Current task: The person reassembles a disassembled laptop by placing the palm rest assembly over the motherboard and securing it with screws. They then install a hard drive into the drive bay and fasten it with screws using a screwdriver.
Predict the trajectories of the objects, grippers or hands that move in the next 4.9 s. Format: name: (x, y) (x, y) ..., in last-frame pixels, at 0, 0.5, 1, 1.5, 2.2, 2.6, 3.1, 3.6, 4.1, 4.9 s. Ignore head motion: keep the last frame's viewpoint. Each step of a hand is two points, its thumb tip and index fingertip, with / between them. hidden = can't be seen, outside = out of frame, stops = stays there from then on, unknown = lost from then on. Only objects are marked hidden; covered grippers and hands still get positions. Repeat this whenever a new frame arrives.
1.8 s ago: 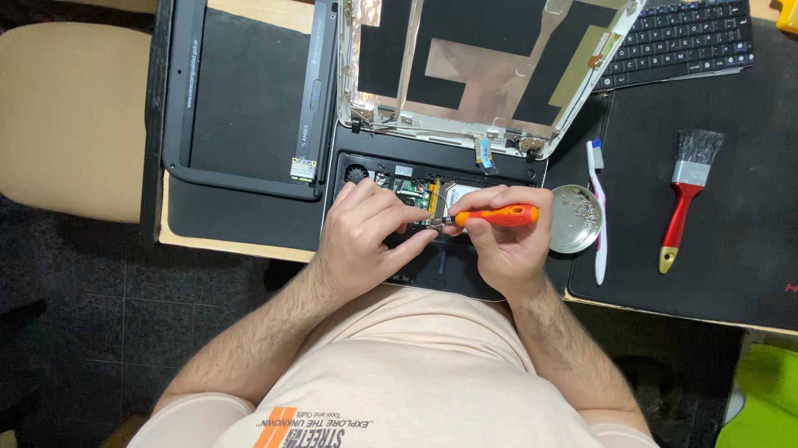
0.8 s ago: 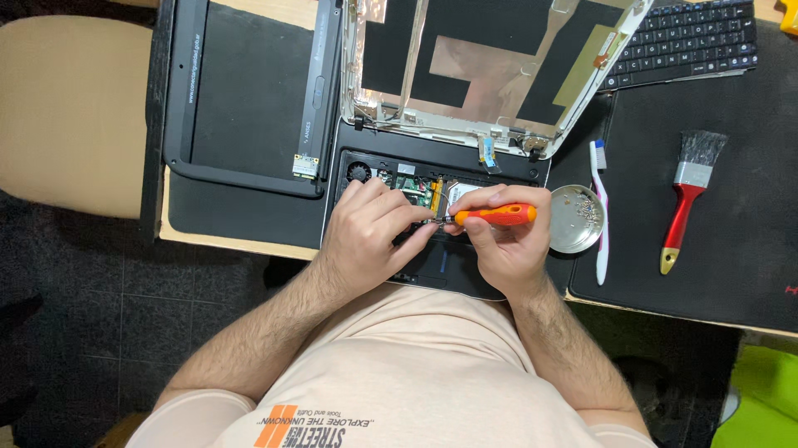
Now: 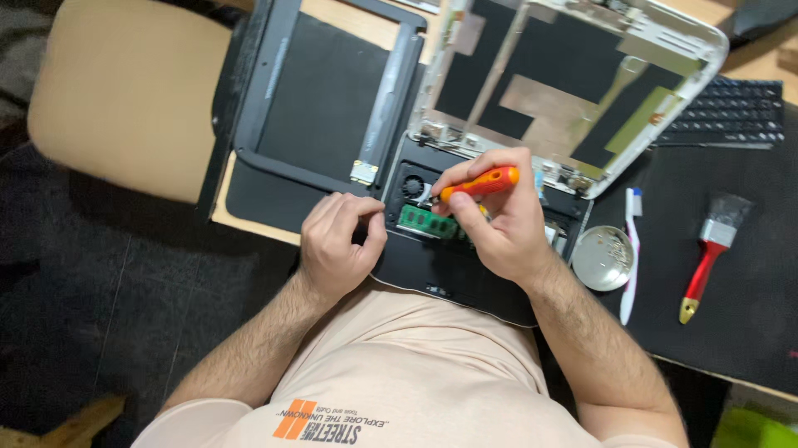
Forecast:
orange and red screwdriver: (475, 187) (422, 203) (420, 204) (420, 204) (385, 215) (391, 216) (389, 224) (385, 224) (385, 229) (394, 230)
left hand: (379, 209)/(385, 210) (379, 231)/(379, 234) (380, 232)/(380, 233) (381, 232)/(380, 235) (382, 232)/(378, 236) (376, 229)/(379, 240) (402, 216)/(399, 216) (404, 224)/(385, 192) (395, 228)/(377, 190) (397, 230)/(385, 182)
right hand: (456, 194)/(475, 173) (405, 211)/(418, 192) (404, 212)/(414, 193) (405, 216)/(414, 194) (390, 215)/(364, 186) (388, 223)/(390, 214) (394, 227)/(381, 223) (389, 226)/(377, 220) (387, 231)/(374, 225) (383, 237)/(378, 225)

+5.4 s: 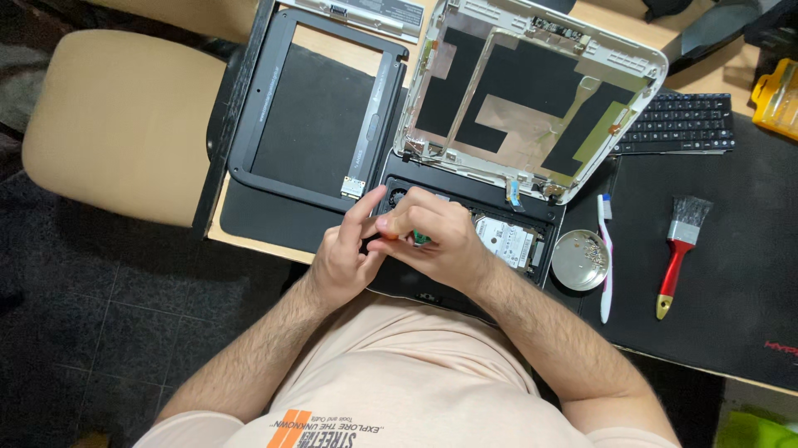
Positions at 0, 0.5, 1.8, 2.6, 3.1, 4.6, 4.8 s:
orange and red screwdriver: (384, 235) (390, 233) (664, 279) (645, 266) (654, 271) (512, 240) (510, 241)
left hand: (388, 241)/(381, 190) (396, 236)/(388, 197) (478, 271)/(474, 258) (468, 262)/(464, 263) (466, 268)/(457, 264) (452, 246)/(457, 242) (456, 249)/(456, 241)
right hand: (370, 241)/(379, 230) (376, 236)/(373, 223) (650, 267)/(679, 267) (631, 256)/(655, 257) (646, 262)/(670, 265) (503, 242)/(524, 222) (497, 243)/(521, 222)

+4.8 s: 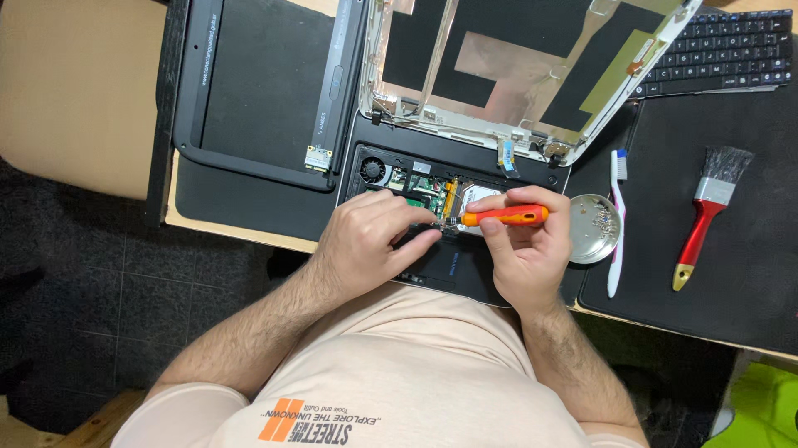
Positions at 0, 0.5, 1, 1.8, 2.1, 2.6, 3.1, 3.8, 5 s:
orange and red screwdriver: (499, 217) (496, 223) (494, 225) (475, 153) (472, 156) (465, 157) (457, 157) (449, 165) (445, 175)
left hand: (434, 228)/(434, 219) (431, 224)/(430, 221) (432, 224)/(431, 221) (438, 230)/(426, 192) (442, 234)/(425, 186) (440, 235)/(425, 186) (440, 234)/(425, 186) (477, 175)/(473, 148) (459, 194)/(461, 120)
right hand: (483, 219)/(512, 193) (481, 226)/(509, 201) (479, 227)/(507, 202) (453, 157)/(473, 112) (453, 154)/(470, 141) (440, 158)/(462, 149) (434, 159)/(456, 149) (439, 168)/(463, 162) (434, 172)/(445, 166)

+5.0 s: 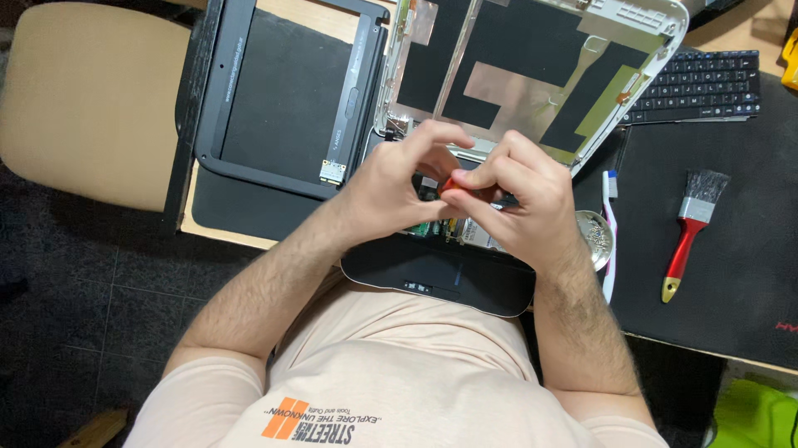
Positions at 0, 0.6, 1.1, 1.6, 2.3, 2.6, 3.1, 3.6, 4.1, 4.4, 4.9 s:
orange and red screwdriver: (456, 187) (470, 170) (457, 182) (465, 179) (446, 192) (444, 197) (514, 223) (592, 252) (669, 297) (678, 295) (661, 271)
white toothbrush with blue bristles: (612, 236) (612, 236) (612, 236) (612, 236) (612, 236) (612, 236) (612, 236) (612, 236) (612, 236) (630, 237) (637, 231)
left hand: (469, 205)/(473, 138) (466, 189)/(486, 117) (447, 195)/(488, 123) (454, 194)/(496, 124) (404, 232)/(406, 234) (404, 232)/(407, 235) (407, 233)/(410, 235) (420, 241)/(420, 244) (470, 259)/(458, 260) (469, 263)/(461, 258) (465, 254)/(466, 251)
right hand: (447, 184)/(457, 179) (454, 162)/(465, 159) (438, 179)/(445, 171) (451, 178)/(458, 170) (455, 190)/(449, 185) (456, 192)/(453, 189) (455, 185)/(447, 169) (568, 246)/(601, 235) (684, 292)/(694, 280) (689, 291)/(705, 284) (659, 263)/(689, 257)

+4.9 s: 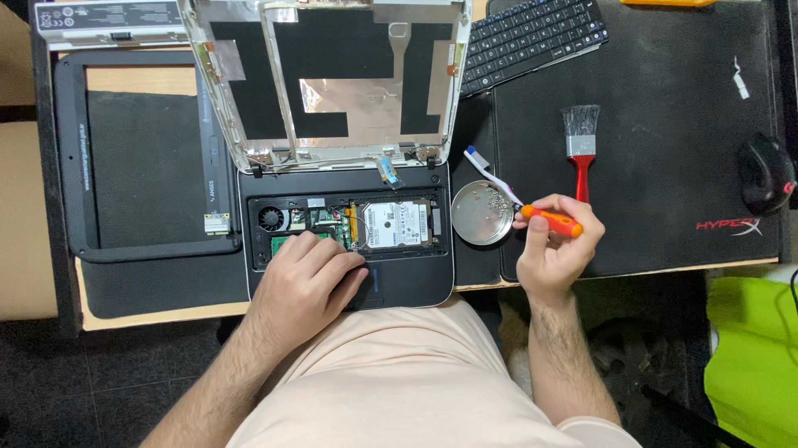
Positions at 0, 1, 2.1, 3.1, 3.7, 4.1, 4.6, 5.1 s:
orange and red screwdriver: (547, 219) (538, 211) (493, 251) (487, 268) (479, 272) (476, 273) stops
left hand: (360, 264)/(360, 261) (360, 262)/(358, 258) (432, 262)/(423, 245) (415, 261)/(418, 255) stops
right hand: (541, 213)/(567, 198) (524, 203)/(551, 192) (496, 257)/(519, 238) (488, 276)/(515, 256) (470, 280)/(502, 260) (463, 280)/(495, 264) (469, 280)/(496, 261) (454, 276)/(484, 242)

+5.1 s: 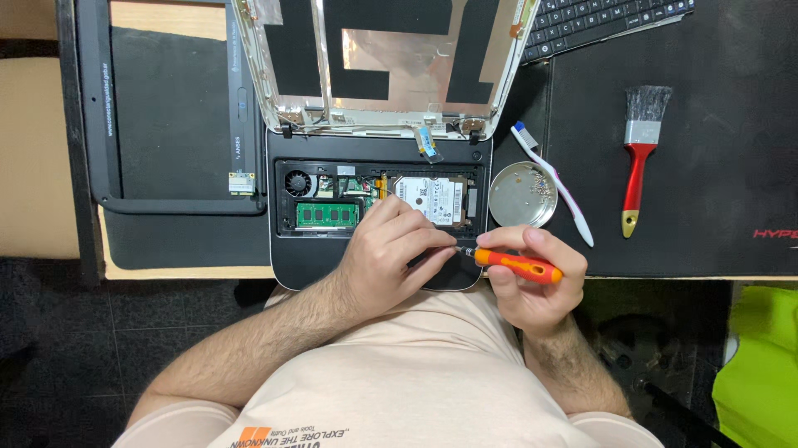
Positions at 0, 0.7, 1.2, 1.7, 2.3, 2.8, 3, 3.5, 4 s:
orange and red screwdriver: (512, 264) (535, 159) (516, 159) stops
left hand: (452, 245)/(454, 242) (475, 258)/(468, 199) (471, 261)/(463, 197) stops
right hand: (492, 266)/(531, 232) (509, 159)/(549, 126) (490, 159)/(523, 130) (490, 158)/(519, 131) (491, 157)/(520, 132) (492, 156)/(521, 132) (496, 154)/(522, 131) (495, 155)/(521, 134) (486, 159)/(519, 138)

